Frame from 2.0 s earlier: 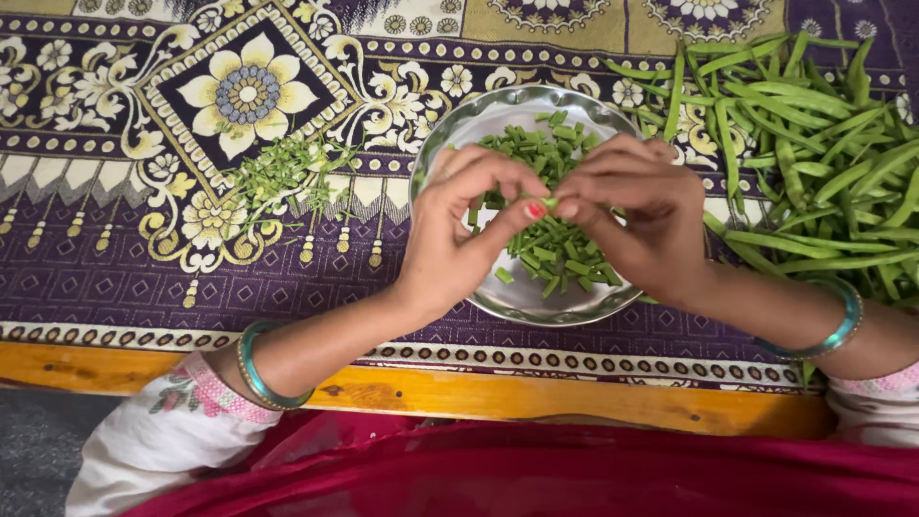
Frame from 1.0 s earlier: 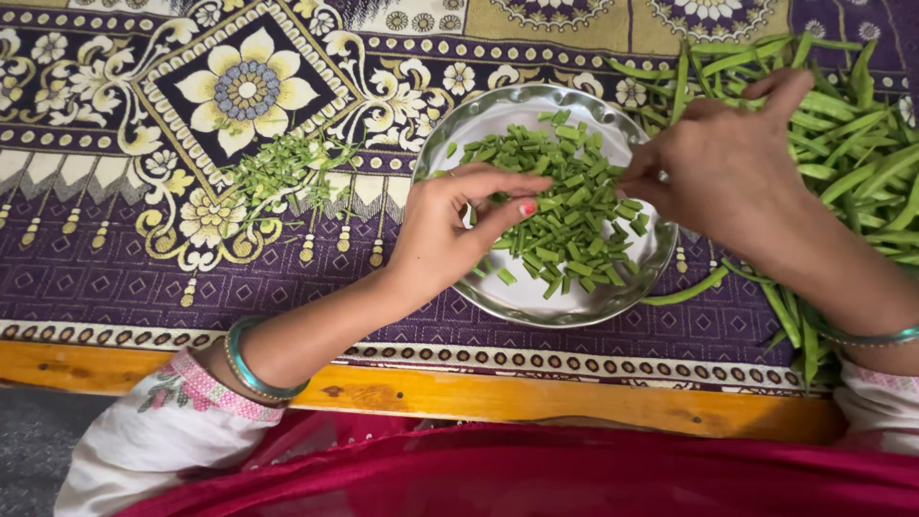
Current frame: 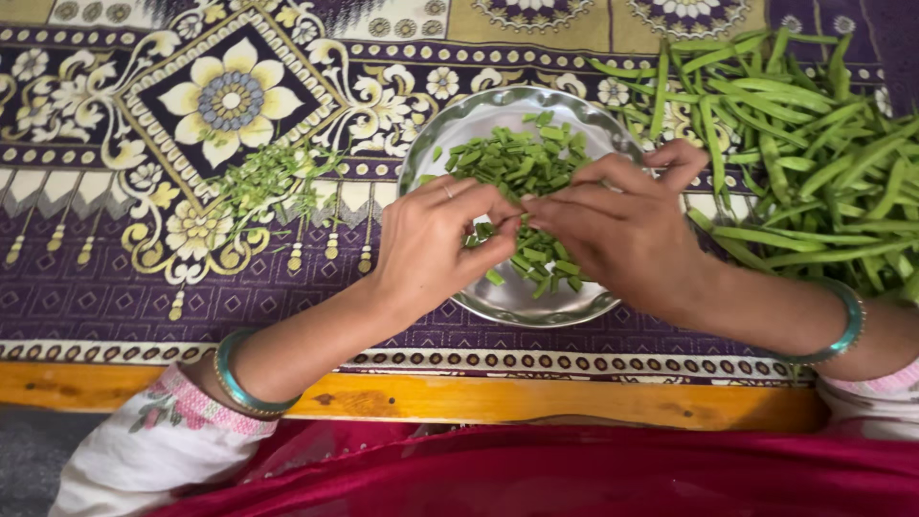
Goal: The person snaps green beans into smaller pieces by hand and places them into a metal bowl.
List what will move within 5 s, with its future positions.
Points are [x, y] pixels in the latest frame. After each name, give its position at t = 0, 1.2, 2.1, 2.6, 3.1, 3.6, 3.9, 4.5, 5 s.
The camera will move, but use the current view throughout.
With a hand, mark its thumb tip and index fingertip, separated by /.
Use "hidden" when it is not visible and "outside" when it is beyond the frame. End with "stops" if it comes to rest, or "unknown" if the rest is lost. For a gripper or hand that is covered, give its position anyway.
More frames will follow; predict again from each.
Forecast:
green bean: [523, 213] [445, 158] hidden hidden hidden hidden hidden hidden hidden
green bean: hidden hidden hidden hidden [496, 133] [509, 191] [514, 191] [506, 180] [428, 127]
left hand: [507, 227]/[505, 224] [427, 156]/[439, 172] [489, 253]/[480, 232] [497, 252]/[508, 240] [483, 144]/[497, 109] [501, 206]/[514, 179] [511, 199]/[509, 185] [500, 189]/[505, 188] [387, 94]/[393, 97]
right hand: [541, 225]/[533, 213] [569, 164]/[564, 153] [850, 109]/[861, 89] outside [526, 227]/[530, 208] [526, 185]/[538, 174] [520, 197]/[527, 190] [517, 192]/[519, 180] [490, 235]/[498, 227]

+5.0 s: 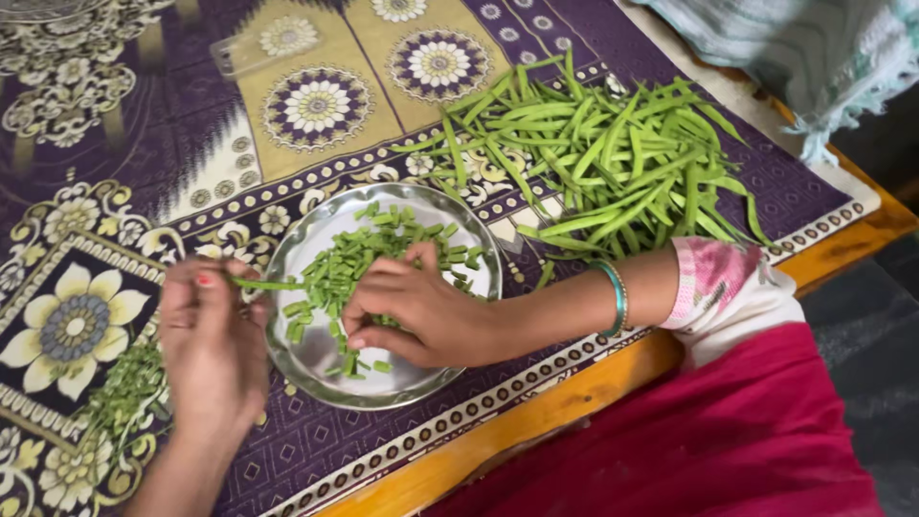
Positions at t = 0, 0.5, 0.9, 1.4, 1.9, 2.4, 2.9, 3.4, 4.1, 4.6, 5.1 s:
green bean: [261, 283] [366, 335] [360, 321] [352, 303] [350, 305] [346, 295] [329, 295] [341, 305] [315, 298] [348, 301] [340, 302]
left hand: [209, 273]/[217, 273] [375, 335]/[370, 322] [364, 319]/[374, 310] [345, 313]/[327, 297] [332, 325]/[334, 312] [338, 301]/[334, 296] [331, 306]/[326, 292] [333, 317]/[320, 308] [311, 304]/[304, 297] [332, 306]/[333, 287] [339, 308]/[339, 297]
right hand: [351, 349]/[358, 337] [296, 223]/[306, 231] [189, 278]/[170, 258] [368, 313]/[356, 303] [367, 307]/[360, 299] [369, 299]/[358, 290] [377, 277]/[352, 265] [365, 307]/[357, 292] [374, 253]/[364, 247] [368, 312]/[362, 296] [358, 310]/[345, 296]

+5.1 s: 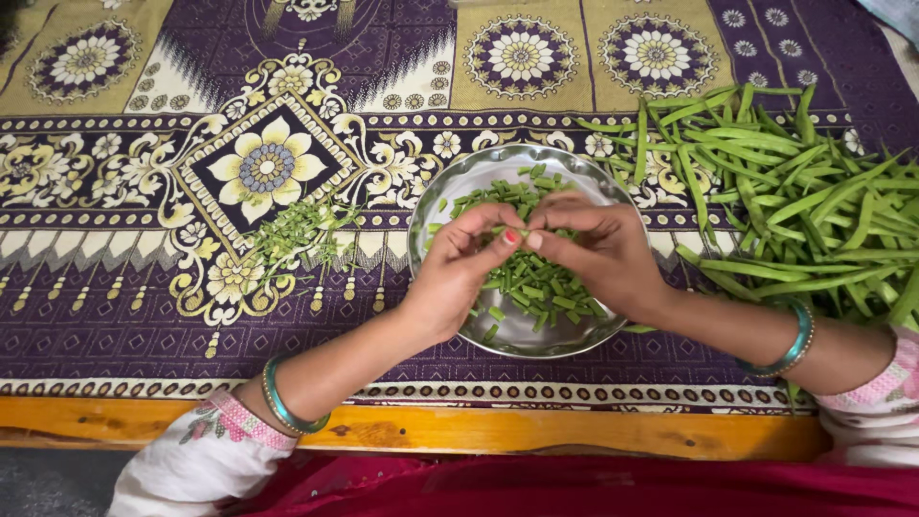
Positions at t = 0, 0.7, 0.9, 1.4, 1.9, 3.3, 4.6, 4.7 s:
left hand: [516, 238]/[521, 228] [505, 237]/[514, 203] [515, 247]/[512, 236] [513, 255]/[501, 252] [507, 233]/[521, 210] [505, 249]/[507, 254] [320, 211]/[317, 202] [332, 211]/[330, 205]
right hand: [531, 247]/[524, 230] [537, 254]/[531, 230] [531, 253]/[524, 235] [546, 233]/[529, 237] [526, 256]/[523, 225] [539, 257]/[531, 245] [629, 216]/[624, 194] [734, 215]/[745, 187]

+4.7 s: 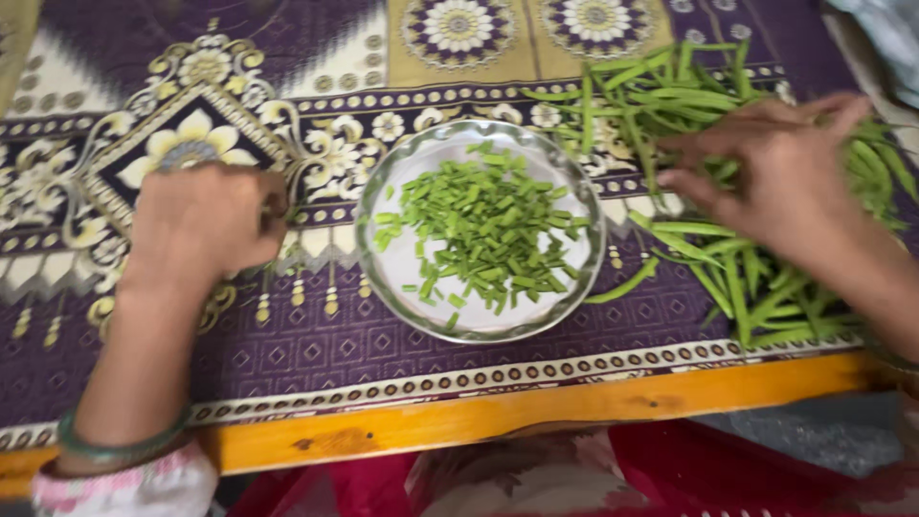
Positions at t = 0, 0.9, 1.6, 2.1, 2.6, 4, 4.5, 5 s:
bunch of whole green beans: [850, 155] [813, 119] [717, 128] stops
green bean: hidden hidden hidden hidden [843, 164] [459, 226] [423, 190] [431, 240]
left hand: [267, 212]/[264, 205] [407, 275]/[413, 262] [412, 283]/[424, 270] [419, 289]/[426, 282] [432, 286]/[451, 277] [467, 199]/[469, 184] [410, 157]/[410, 145] [445, 197]/[449, 181]
right hand: [673, 181]/[682, 153] [821, 174]/[840, 126] [895, 179]/outside [792, 224]/[808, 187] [906, 134]/[915, 118] [494, 174]/[491, 198] [475, 206]/[483, 213] [268, 141]/[260, 128]

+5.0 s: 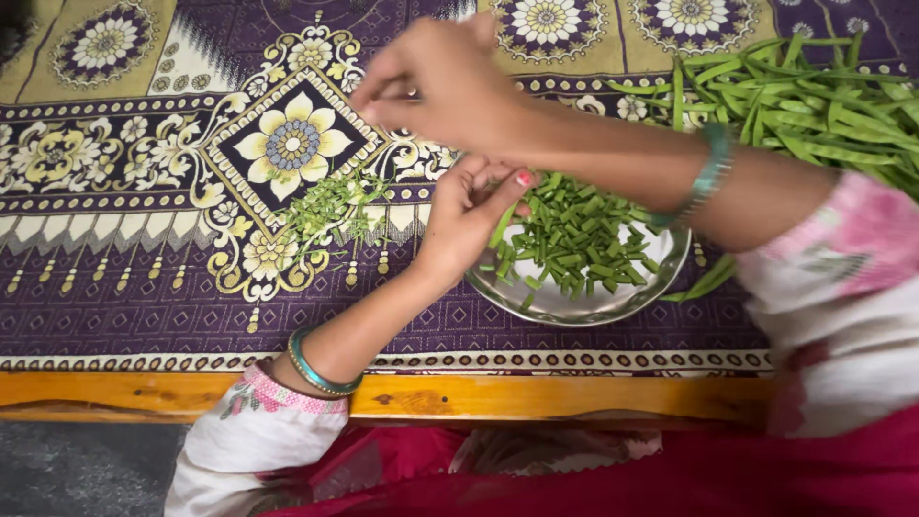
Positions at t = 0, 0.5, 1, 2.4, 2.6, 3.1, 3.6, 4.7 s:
green bean: [507, 218] [541, 180] [535, 183] [552, 184] [551, 182] [546, 179] [554, 189] [554, 178]
left hand: [525, 178]/[530, 163] [538, 193]/[538, 174] [545, 187]/[543, 169] [549, 193]/[538, 191] [550, 191]/[539, 190] [543, 194]/[527, 187] [550, 204]/[553, 187] [548, 189]/[545, 179]
right hand: [374, 117]/[368, 105] [572, 181]/[574, 159] [578, 178]/[568, 170] [565, 189]/[563, 173] [565, 188]/[558, 174] [591, 176]/[587, 159] [574, 199]/[568, 170] [565, 189]/[562, 173]

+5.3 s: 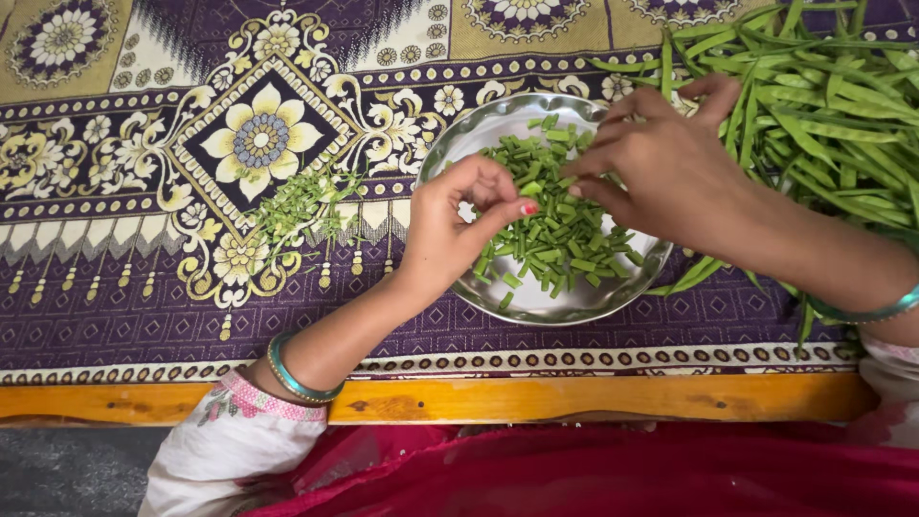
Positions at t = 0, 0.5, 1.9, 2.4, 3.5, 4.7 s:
green bean: [528, 191] [527, 201] [529, 188] [538, 196] [521, 189] [549, 191]
left hand: [527, 206]/[515, 196] [527, 205]/[528, 186] [526, 198]/[522, 192] [531, 208]/[527, 199] [518, 196]/[513, 177] [526, 210]/[534, 208]
right hand: [581, 199]/[572, 182] [554, 209]/[555, 192] [606, 97]/[594, 93] [550, 207]/[543, 181] [567, 162]/[564, 157] [561, 214]/[551, 213]

